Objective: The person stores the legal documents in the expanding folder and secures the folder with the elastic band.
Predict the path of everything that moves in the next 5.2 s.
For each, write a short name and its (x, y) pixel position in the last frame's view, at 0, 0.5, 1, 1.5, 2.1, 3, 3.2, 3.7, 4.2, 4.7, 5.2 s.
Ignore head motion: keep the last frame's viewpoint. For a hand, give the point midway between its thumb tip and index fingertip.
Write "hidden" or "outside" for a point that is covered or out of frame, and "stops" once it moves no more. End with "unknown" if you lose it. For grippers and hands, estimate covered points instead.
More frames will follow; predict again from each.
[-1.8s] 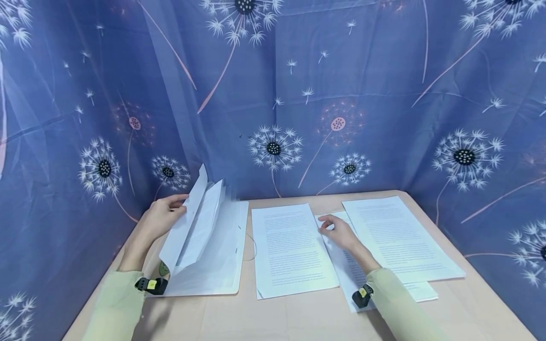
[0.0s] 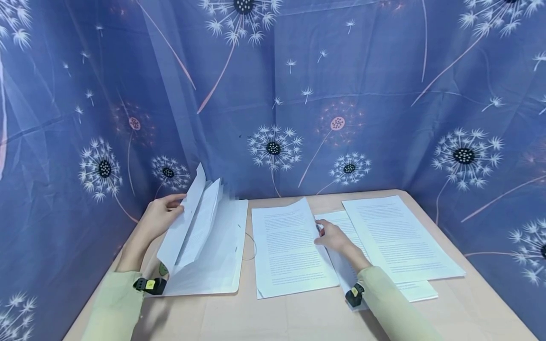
right hand: (319, 232) (317, 234) (314, 234) (314, 234) (308, 233) (310, 232) (307, 233) (307, 231) (311, 226) (309, 220) (311, 214)

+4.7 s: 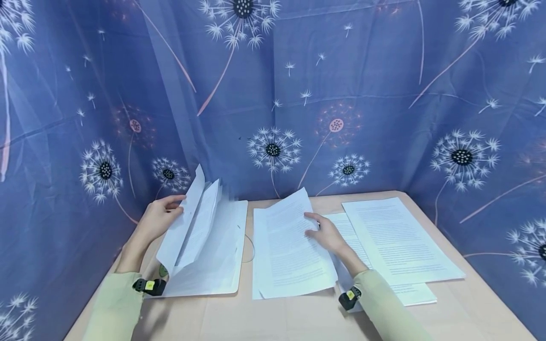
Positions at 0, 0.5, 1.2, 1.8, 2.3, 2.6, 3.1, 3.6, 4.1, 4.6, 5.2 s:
stack of printed documents: (291, 246) (294, 241) (297, 233) (295, 223) (290, 212) (287, 206) (278, 201) (269, 203) (262, 210) (256, 220) (244, 225)
right hand: (309, 221) (310, 215) (314, 206) (314, 196) (312, 187) (311, 182) (305, 179) (297, 183) (290, 190) (284, 198) (270, 202)

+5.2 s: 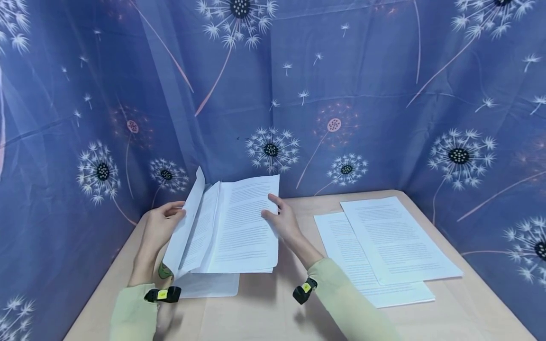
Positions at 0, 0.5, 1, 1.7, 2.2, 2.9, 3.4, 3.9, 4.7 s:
stack of printed documents: (242, 225) (236, 231) (234, 230) (225, 232) (224, 233) stops
right hand: (268, 202) (256, 205) (255, 203) (241, 209) (238, 217) (229, 224) (221, 232) (227, 232) (234, 235)

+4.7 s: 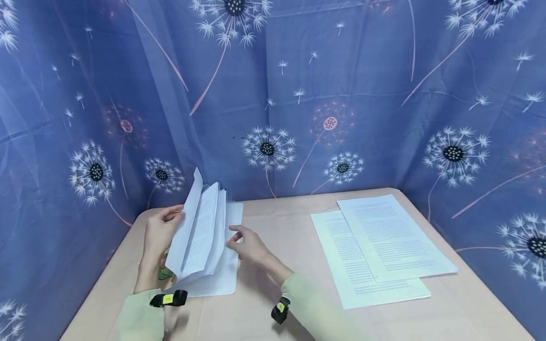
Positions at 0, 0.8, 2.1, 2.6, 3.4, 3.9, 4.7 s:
right hand: (231, 235) (283, 223) (355, 212) (378, 213) (412, 217) (424, 224) (421, 230)

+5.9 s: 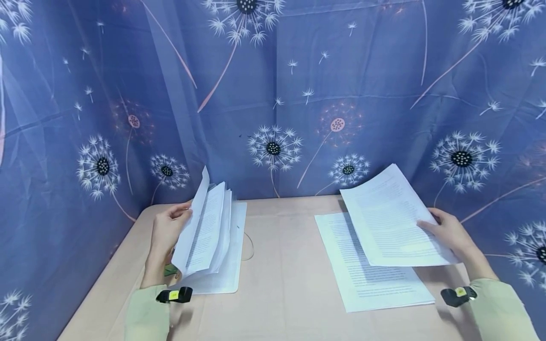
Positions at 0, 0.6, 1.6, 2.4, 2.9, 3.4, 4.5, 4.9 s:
stack of printed documents: (392, 220) (382, 210) (353, 208) (323, 212) (314, 213) (304, 213) (275, 216) (267, 216)
right hand: (423, 215) (412, 207) (381, 195) (351, 196) (343, 197) (332, 196) (303, 199) (294, 201)

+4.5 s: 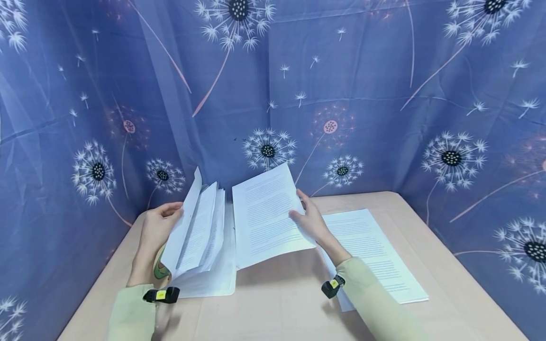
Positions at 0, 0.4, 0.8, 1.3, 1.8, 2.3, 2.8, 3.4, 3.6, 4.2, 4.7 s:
white expanding folder: (200, 244) (199, 244) (200, 244) (199, 244) (200, 243) (199, 243) (201, 243) (201, 243) (202, 244) (206, 243) (211, 244)
stack of printed documents: (214, 233) (215, 233) (214, 233) (214, 232) (214, 232) (214, 232) (216, 231) (215, 231) (216, 231) (220, 231) (226, 233)
stack of printed documents: (270, 217) (262, 218) (256, 218) (256, 218) (255, 221) (247, 220) (240, 227) (242, 229) (239, 229) (234, 234) (235, 235)
left hand: (185, 206) (185, 206) (186, 206) (186, 206) (186, 206) (186, 206) (188, 206) (188, 205) (189, 206) (194, 205) (199, 204)
right hand: (298, 200) (289, 202) (282, 203) (282, 202) (282, 206) (274, 208) (264, 213) (266, 214) (263, 214) (246, 222) (242, 230)

